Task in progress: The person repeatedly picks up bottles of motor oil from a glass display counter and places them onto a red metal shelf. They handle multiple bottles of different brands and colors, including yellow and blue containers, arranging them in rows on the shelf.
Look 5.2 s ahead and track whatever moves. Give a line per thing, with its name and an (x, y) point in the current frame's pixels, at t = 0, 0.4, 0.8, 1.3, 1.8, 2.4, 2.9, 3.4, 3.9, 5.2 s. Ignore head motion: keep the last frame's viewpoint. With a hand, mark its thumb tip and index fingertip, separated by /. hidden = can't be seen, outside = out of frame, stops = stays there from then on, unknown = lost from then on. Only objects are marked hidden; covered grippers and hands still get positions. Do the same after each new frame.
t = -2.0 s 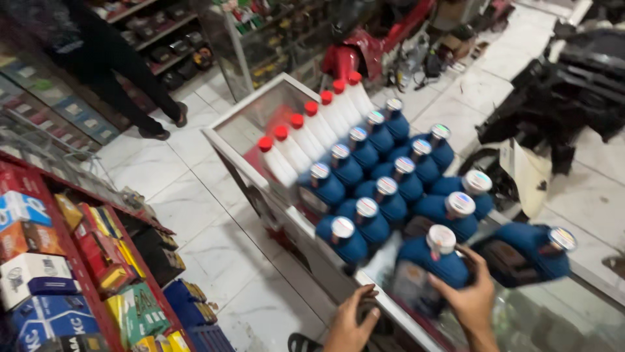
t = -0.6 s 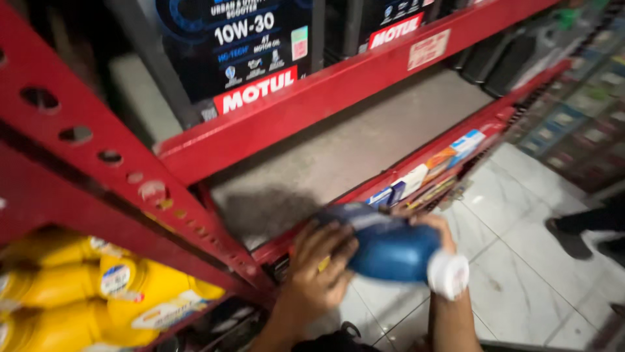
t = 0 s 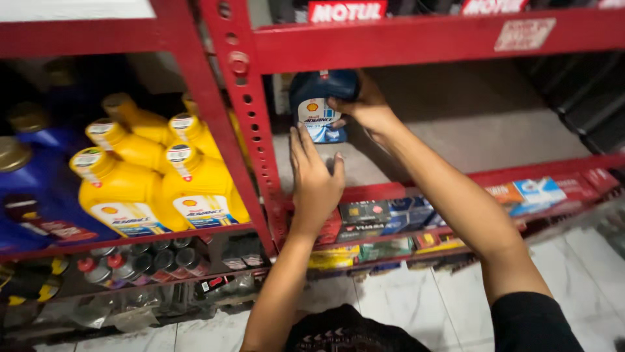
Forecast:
blue Shell oil bottle with wide white cap: (322, 103) (305, 114) (303, 109) (303, 112) (293, 110) (280, 108) stops
left hand: (339, 156)/(300, 125) (342, 155)/(310, 125) (346, 150)/(313, 121) (351, 153)/(319, 125) (323, 208)/(315, 185) outside outside outside outside outside
right hand: (329, 105)/(336, 71) (312, 113)/(317, 81) (314, 123)/(325, 95) (313, 125)/(329, 92) (349, 163)/(346, 146) (167, 308)/(151, 294) outside outside outside outside

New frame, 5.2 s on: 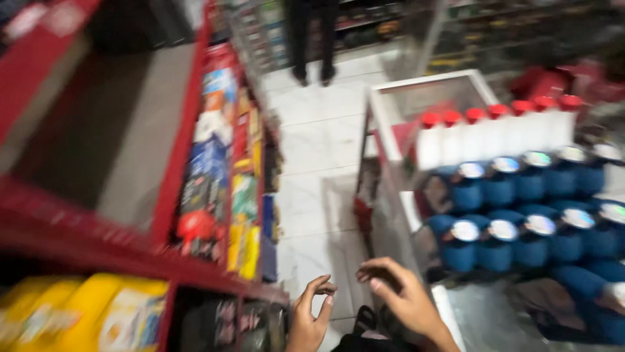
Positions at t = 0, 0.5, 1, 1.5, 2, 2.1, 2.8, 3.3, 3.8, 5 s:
blue Shell oil bottle with wide white cap: (571, 303) (571, 303) (571, 303) (517, 287) (383, 265) (363, 253) (298, 243) (262, 210) (167, 135) (6, 168)
left hand: (331, 297)/(329, 276) (401, 241)/(401, 200) (397, 226)/(407, 188) (374, 228)/(381, 203) (350, 273)/(367, 251) (344, 277)/(359, 251) (286, 271)/(300, 238) (253, 220)/(246, 205) (157, 168)/(101, 157) (40, 142)/outside
right hand: (372, 282)/(364, 269) (438, 283)/(437, 276) (522, 260)/(589, 272) (521, 290)/(569, 308) (383, 284)/(411, 249) (361, 268)/(388, 234) (302, 265)/(307, 224) (272, 222)/(280, 188) (196, 143)/(186, 121) (52, 174)/(14, 154)

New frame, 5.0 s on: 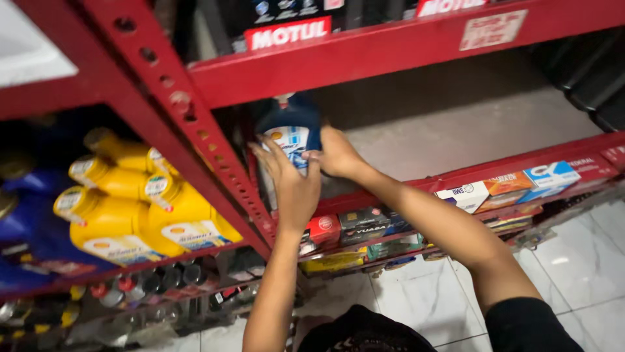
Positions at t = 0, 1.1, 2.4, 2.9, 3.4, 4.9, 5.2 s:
blue Shell oil bottle with wide white cap: (289, 135) (347, 160) stops
blue Shell oil bottle with wide white cap: hidden hidden hidden hidden outside outside (485, 321)
left hand: (316, 154)/(261, 134) (346, 317)/(361, 308) outside outside outside outside/(404, 337) (448, 334)/(457, 295)
right hand: (304, 155)/(313, 119) outside/(420, 348) outside outside outside outside (449, 338)/(467, 318)

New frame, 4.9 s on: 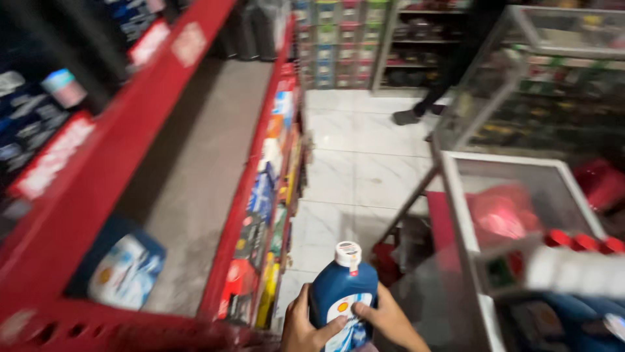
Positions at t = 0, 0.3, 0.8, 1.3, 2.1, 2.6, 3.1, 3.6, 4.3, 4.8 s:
blue Shell oil bottle with wide white cap: (344, 301) (331, 238) (284, 156) (180, 164) (173, 180) (163, 179) (158, 180) (156, 173) (166, 174) (213, 166)
left hand: (343, 319)/(328, 291) (334, 253)/(308, 229) (285, 182)/(271, 158) (241, 163)/(198, 168) (199, 165)/(157, 171) (197, 172)/(155, 171) (191, 173)/(150, 170) (191, 168)/(156, 161) (206, 159)/(177, 157) (301, 207)/(286, 194)
right hand: (356, 306)/(357, 280) (349, 247)/(340, 225) (285, 155)/(270, 139) (199, 164)/(171, 148) (117, 125)/(102, 120) (69, 162)/(61, 154) (84, 168)/(76, 158) (81, 169)/(71, 158) (92, 165)/(79, 154) (249, 118)/(232, 107)

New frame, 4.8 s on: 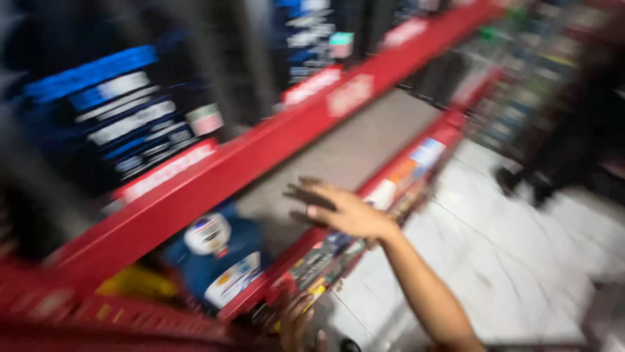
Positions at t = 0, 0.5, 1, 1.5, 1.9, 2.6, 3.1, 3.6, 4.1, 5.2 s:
blue Shell oil bottle with narrow cap: hidden hidden hidden outside outside outside outside (468, 251) (389, 110) hidden
left hand: (321, 327)/(309, 307) (381, 350)/(390, 337) outside outside outside outside outside/(388, 340) (469, 281)/(435, 238) (401, 154)/(363, 137) (374, 149)/(356, 144)
right hand: (310, 213)/(301, 189) outside outside unknown

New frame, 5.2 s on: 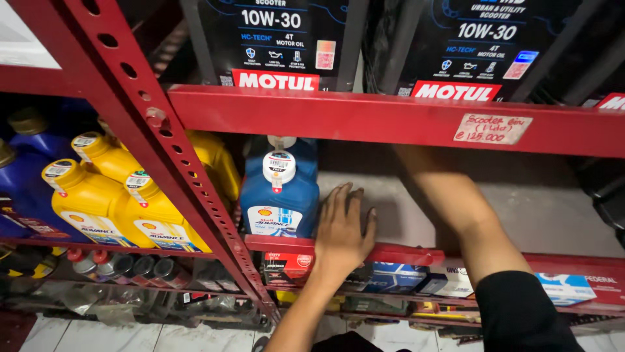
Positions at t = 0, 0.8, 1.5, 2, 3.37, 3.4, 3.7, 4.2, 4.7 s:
left hand: (372, 213)/(358, 191) (379, 209)/(366, 194) (367, 234)/(363, 228) (291, 273)/(286, 258) outside outside outside outside outside
right hand: (362, 112)/(371, 95) (353, 111)/(361, 96) (345, 112)/(354, 98) (356, 117)/(368, 106) outside outside outside outside outside

